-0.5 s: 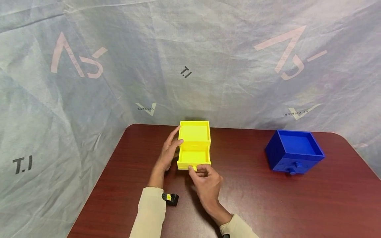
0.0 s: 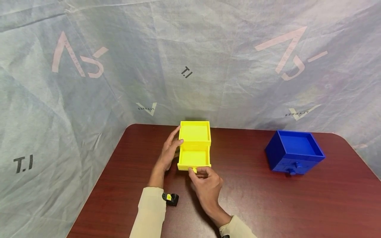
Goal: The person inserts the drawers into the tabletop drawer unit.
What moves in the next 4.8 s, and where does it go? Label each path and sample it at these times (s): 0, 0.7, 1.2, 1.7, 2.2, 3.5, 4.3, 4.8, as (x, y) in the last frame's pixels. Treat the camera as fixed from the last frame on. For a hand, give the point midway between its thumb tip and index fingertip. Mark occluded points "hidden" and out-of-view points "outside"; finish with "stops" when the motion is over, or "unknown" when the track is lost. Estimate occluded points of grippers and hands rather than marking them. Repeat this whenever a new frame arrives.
yellow plastic drawer: (195, 159) (196, 156) (196, 155) (195, 154) (195, 153) (195, 151) stops
right hand: (193, 170) (195, 168) (195, 166) (195, 164) (194, 162) (194, 158) (193, 154) (193, 153)

